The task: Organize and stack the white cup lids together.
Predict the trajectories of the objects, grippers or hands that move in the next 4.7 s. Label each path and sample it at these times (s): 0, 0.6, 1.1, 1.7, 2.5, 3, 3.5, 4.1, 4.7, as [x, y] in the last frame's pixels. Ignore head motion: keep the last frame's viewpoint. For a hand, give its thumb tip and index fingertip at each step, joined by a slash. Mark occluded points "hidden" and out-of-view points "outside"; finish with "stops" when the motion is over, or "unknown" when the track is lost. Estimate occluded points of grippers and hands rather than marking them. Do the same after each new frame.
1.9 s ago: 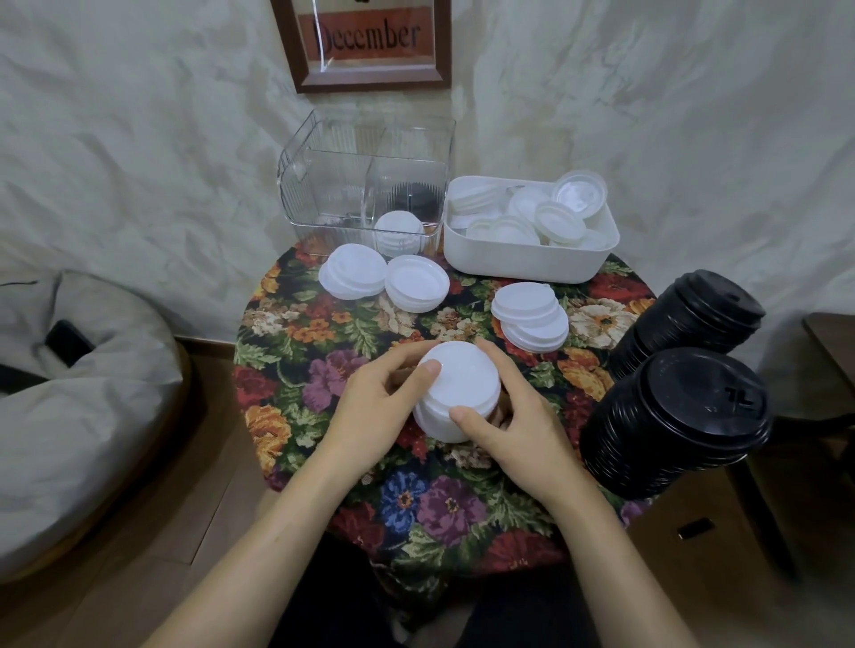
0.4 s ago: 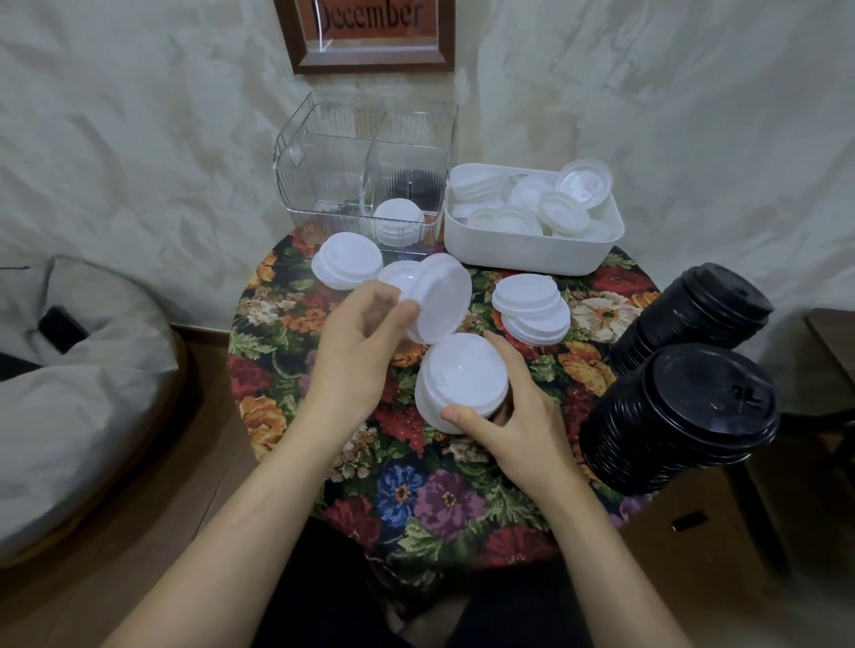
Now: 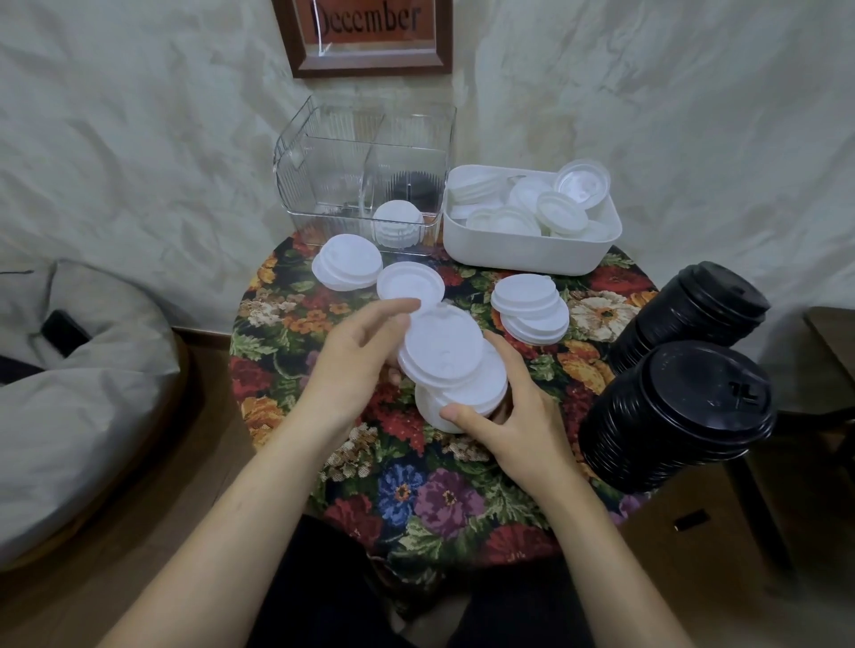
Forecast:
white cup lid: [442, 345] [463, 358] [462, 365] hidden hidden hidden hidden hidden hidden
white cup lid: [410, 285] [410, 285] [410, 285] [411, 283] [440, 292] [431, 342] [461, 349] [466, 361] hidden
left hand: [401, 316]/[418, 301] [456, 347]/[457, 316] [449, 355]/[457, 325] [409, 310]/[407, 292] [391, 289]/[401, 291] [387, 313]/[399, 311] [439, 325]/[444, 312] [444, 339]/[451, 318] [398, 369]/[389, 348]
right hand: [443, 405]/[483, 329] [446, 412]/[504, 316] [450, 397]/[479, 332] [445, 400]/[482, 327] [446, 401]/[482, 327] [447, 401]/[484, 326] [443, 402]/[491, 316] [453, 399]/[482, 332] [450, 400]/[483, 326]

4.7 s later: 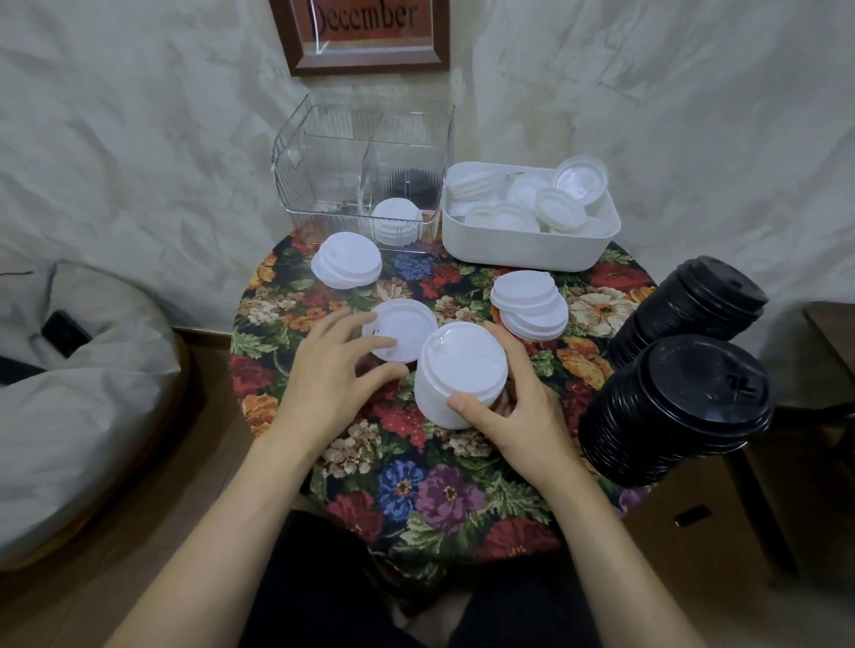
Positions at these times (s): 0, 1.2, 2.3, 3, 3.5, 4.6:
tall stack of white cup lids: [461, 374] [458, 380] [459, 370] [458, 357] [458, 356] [456, 362]
white cup lid: [399, 329] [457, 343] [449, 353] hidden hidden hidden
white cup lid: [349, 255] [349, 255] [349, 255] [349, 255] [363, 258] [452, 320]
left hand: [398, 366]/[389, 346] [447, 366]/[431, 314] [434, 376]/[437, 329] [429, 361]/[434, 317] [367, 289]/[346, 249] [437, 360]/[449, 321]
right hand: [450, 396]/[482, 322] [448, 393]/[488, 315] [443, 381]/[476, 315] [438, 371]/[466, 308] [440, 370]/[468, 306] [435, 365]/[467, 301]

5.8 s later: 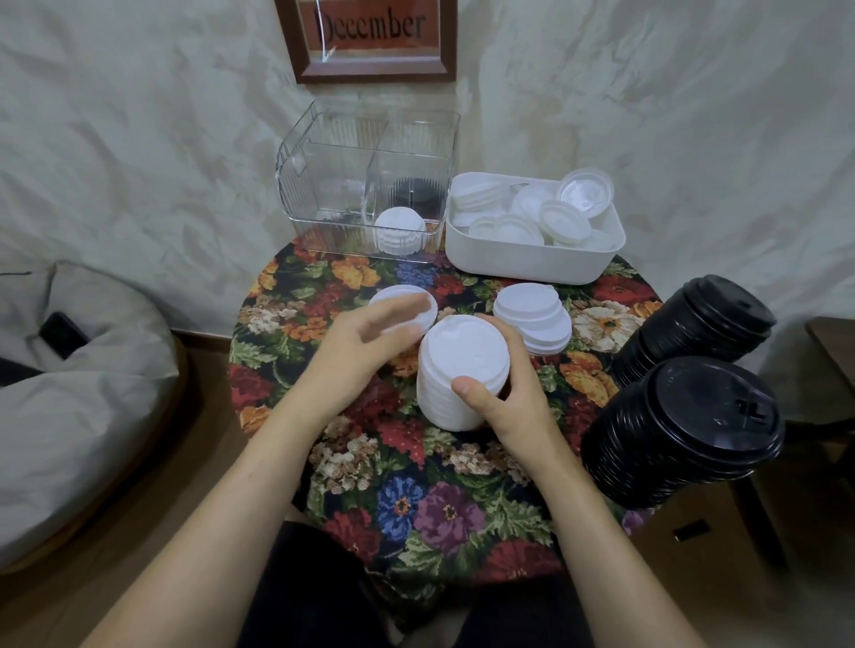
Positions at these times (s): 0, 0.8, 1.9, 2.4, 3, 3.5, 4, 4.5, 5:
tall stack of white cup lids: [462, 371] [462, 378] [463, 371] [463, 371] [473, 379] [480, 387] stops
white cup lid: [402, 309] [434, 307] [469, 335] [467, 347] hidden hidden hidden hidden hidden
short stack of white cup lids: [532, 317] [532, 317] [532, 317] [532, 317] [532, 317] [535, 317] [535, 309] [491, 306] [421, 318]
left hand: [423, 331]/[430, 297] [396, 290]/[408, 290] [447, 305]/[472, 296] [457, 325]/[478, 309] [431, 279]/[477, 305] [522, 348]/[529, 292] [536, 346]/[536, 296] [490, 333]/[490, 296] [424, 339]/[408, 292]
right hand: [451, 376]/[469, 317] [452, 371]/[473, 315] [449, 378]/[478, 307] [448, 378]/[475, 317] [454, 397]/[487, 324] [460, 407]/[498, 331] [459, 410]/[495, 339] stops

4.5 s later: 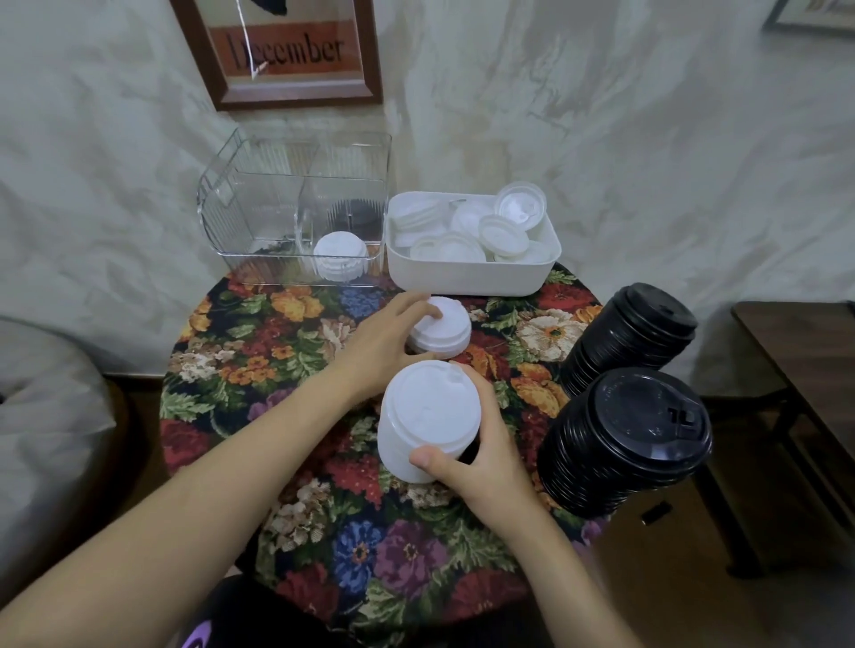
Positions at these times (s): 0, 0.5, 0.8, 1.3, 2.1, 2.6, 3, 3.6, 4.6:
short stack of white cup lids: [438, 327] [366, 348] [357, 344] [352, 351] [352, 351] [352, 351] [361, 345] [352, 354] [352, 354]
white cup lid: hidden hidden [356, 333] [419, 375] [426, 393] hidden hidden hidden hidden
white cup lid: hidden hidden hidden hidden [351, 345] [351, 345] [359, 339] [410, 381] [427, 392]
left hand: [440, 355]/[437, 317] [372, 369]/[352, 322] [354, 357]/[342, 326] [393, 392]/[407, 363] [422, 392]/[425, 341] [381, 365]/[400, 346] [374, 355]/[353, 296] [431, 399]/[419, 337] [429, 413]/[423, 341]
right hand: [407, 447]/[441, 362] [405, 454]/[439, 363] [405, 454]/[440, 363] [400, 441]/[436, 352] [422, 425]/[441, 352] [407, 431]/[438, 354] [414, 433]/[440, 353] [411, 428]/[438, 351] [408, 447]/[450, 340]

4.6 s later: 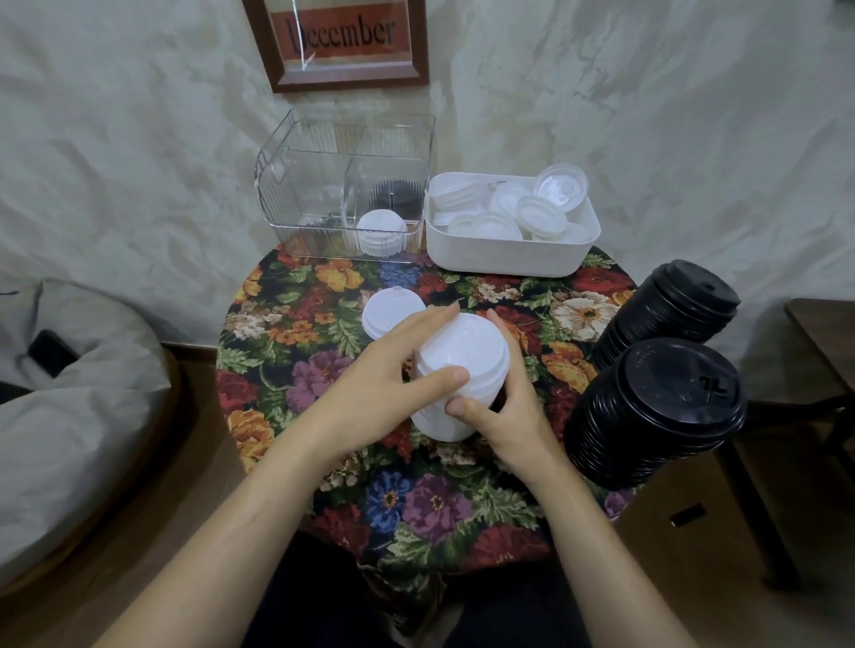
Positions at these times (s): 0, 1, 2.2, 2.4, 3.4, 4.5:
tall stack of white cup lids: [458, 378] [457, 378] [457, 377] [455, 375] [461, 377] [465, 362]
short stack of white cup lids: [393, 313] [393, 313] [455, 343] [456, 345] [464, 353] hidden
left hand: [462, 370]/[458, 307] [466, 387]/[458, 308] [466, 380]/[462, 303] [470, 383]/[460, 305] [483, 390]/[456, 295] [448, 351]/[448, 313]
right hand: [441, 398]/[484, 309] [454, 384]/[483, 310] [449, 381]/[476, 312] [447, 387]/[472, 313] [478, 361]/[477, 315] [445, 365]/[480, 304]

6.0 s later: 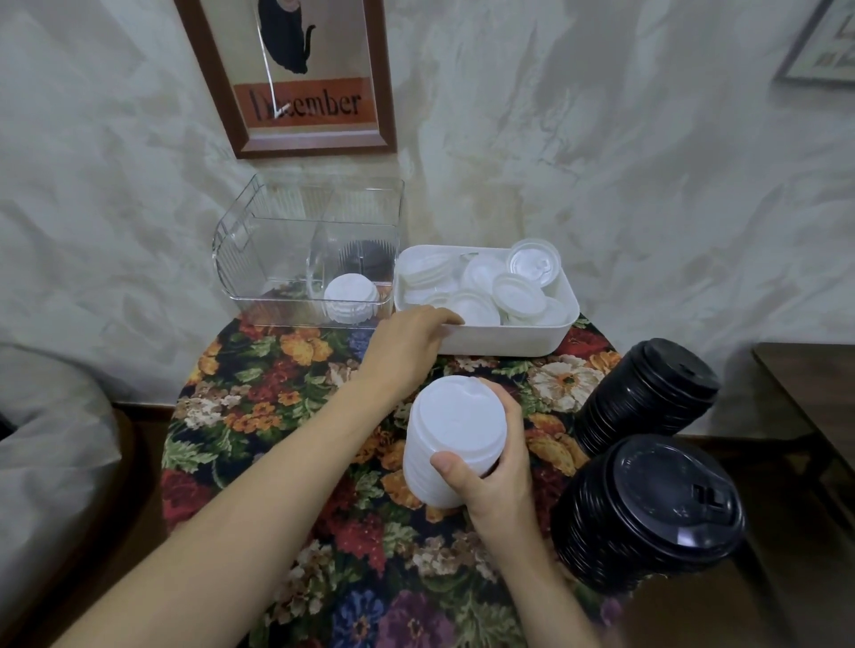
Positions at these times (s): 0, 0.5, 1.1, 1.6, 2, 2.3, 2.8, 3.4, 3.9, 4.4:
white cup lid: hidden hidden hidden [481, 268] [443, 302] [366, 370] [361, 352] [423, 360] [454, 393] [456, 413]
white cup lid: hidden hidden hidden hidden [449, 329] [374, 404] [362, 445] [362, 445] [362, 445] hidden
white plastic tub of lids: [485, 302] [489, 319] stops
left hand: [437, 327]/[453, 319] [448, 337]/[455, 334] [479, 297]/[482, 295] [469, 293]/[462, 290] [418, 328]/[418, 324] [350, 411]/[346, 410] [338, 355]/[334, 335] [391, 333]/[403, 310] [429, 356]/[467, 352] [434, 369]/[473, 358]
right hand: [437, 441]/[474, 378] [437, 440]/[474, 379] [436, 440]/[475, 380] [439, 443]/[477, 377] [441, 443]/[478, 378] [442, 445]/[480, 378] [441, 447]/[479, 378] [435, 447]/[477, 376] [435, 451]/[477, 372] [452, 431]/[473, 368]

